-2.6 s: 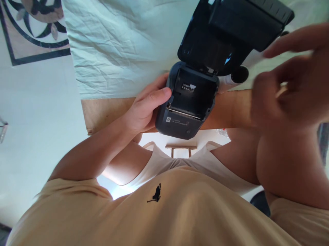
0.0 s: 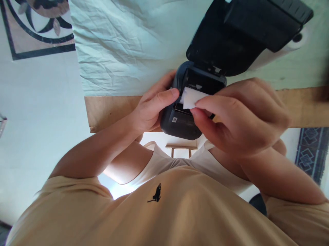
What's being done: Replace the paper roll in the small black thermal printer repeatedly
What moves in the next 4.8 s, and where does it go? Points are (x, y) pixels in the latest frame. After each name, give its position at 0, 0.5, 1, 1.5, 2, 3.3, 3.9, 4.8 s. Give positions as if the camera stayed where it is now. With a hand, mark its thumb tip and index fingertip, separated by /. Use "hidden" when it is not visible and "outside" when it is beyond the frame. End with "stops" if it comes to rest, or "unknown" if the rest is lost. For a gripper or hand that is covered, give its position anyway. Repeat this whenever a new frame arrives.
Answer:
left hand: (176, 81)/(192, 74) (185, 120)/(186, 55) (183, 122)/(181, 57) (181, 95)/(188, 78) (187, 91)/(188, 76) unknown
right hand: (199, 109)/(199, 110) (208, 109)/(213, 96) (275, 79)/(259, 47) (201, 113)/(202, 67) (198, 113)/(199, 67) (201, 115)/(205, 61) (201, 109)/(203, 66) (199, 112)/(201, 64)

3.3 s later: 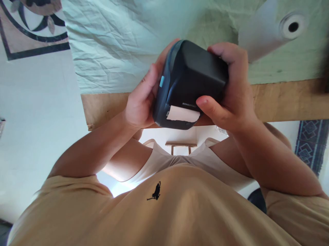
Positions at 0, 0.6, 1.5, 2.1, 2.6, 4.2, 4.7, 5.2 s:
thin white paper roll with wide black core: hidden hidden hidden (192, 87) (198, 84) (321, 59) (323, 43) (326, 22)
right hand: (196, 109)/(200, 54) (196, 102)/(198, 59) (194, 106)/(196, 57) (223, 85)/(225, 68) (218, 78)/(225, 84) (265, 68)/(274, 70) unknown

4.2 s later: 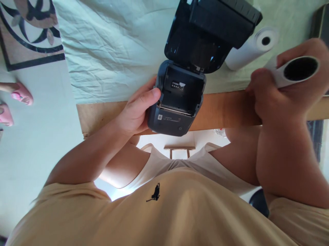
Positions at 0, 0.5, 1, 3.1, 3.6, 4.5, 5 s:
thin white paper roll with wide black core: (289, 71) (287, 58) (284, 42) stops
thick white paper roll with narrow core: (251, 49) (251, 49) (251, 49) (224, 75) (224, 75) (189, 87) (178, 91)
left hand: (153, 78)/(176, 82) (156, 79)/(175, 85) (162, 84)/(177, 90) (151, 77)/(177, 85) (141, 71)/(177, 84) (162, 87)/(176, 89) (163, 85)/(179, 89)

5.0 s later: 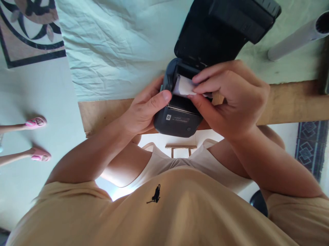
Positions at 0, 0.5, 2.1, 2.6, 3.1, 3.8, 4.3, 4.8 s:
thick white paper roll with narrow core: (189, 87) (187, 98) hidden hidden hidden hidden hidden (187, 93)
left hand: (171, 81)/(186, 85) (161, 88)/(182, 80) (176, 99)/(182, 73) (156, 74)/(179, 69) (145, 64)/(181, 75) (153, 59)/(179, 75) (156, 67)/(176, 81) (164, 75)/(175, 92)
right hand: (192, 93)/(195, 100) (183, 115)/(188, 115) (197, 115)/(192, 63) (189, 121)/(190, 63) (193, 108)/(192, 57) (186, 123)/(190, 51) (189, 123)/(198, 58) unknown

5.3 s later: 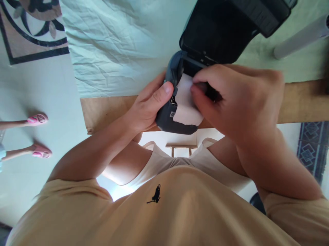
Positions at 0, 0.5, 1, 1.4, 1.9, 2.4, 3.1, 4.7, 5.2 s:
thick white paper roll with narrow core: (189, 92) (197, 98) (235, 83) (271, 68) (249, 66) (242, 64) (242, 66) (251, 55) (251, 55)
left hand: (176, 72)/(186, 82) (175, 75)/(184, 76) (169, 63)/(182, 78) (161, 57)/(182, 77) (165, 57)/(183, 76) (161, 61)/(187, 75) (154, 62)/(184, 79) (153, 59)/(183, 80) (159, 59)/(185, 79)
right hand: (196, 87)/(198, 89) (195, 108)/(196, 102) unknown

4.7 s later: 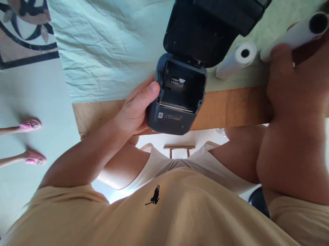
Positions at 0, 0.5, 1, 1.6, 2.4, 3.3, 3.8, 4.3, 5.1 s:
small black thermal printer: (179, 89) (179, 89) (176, 87) (173, 91) (175, 91) (176, 90) (177, 90) (180, 85) (176, 94)
thin white paper roll with wide black core: hidden (283, 47) (195, 99) (183, 85) (179, 89) (177, 100) (177, 96) (177, 97) hidden
left hand: (142, 65)/(174, 84) (147, 65)/(176, 83) (150, 67)/(177, 81) (157, 81)/(178, 82) (158, 87)/(181, 83) (167, 123)/(165, 58) (169, 112)/(163, 58) (165, 124)/(164, 58) unknown

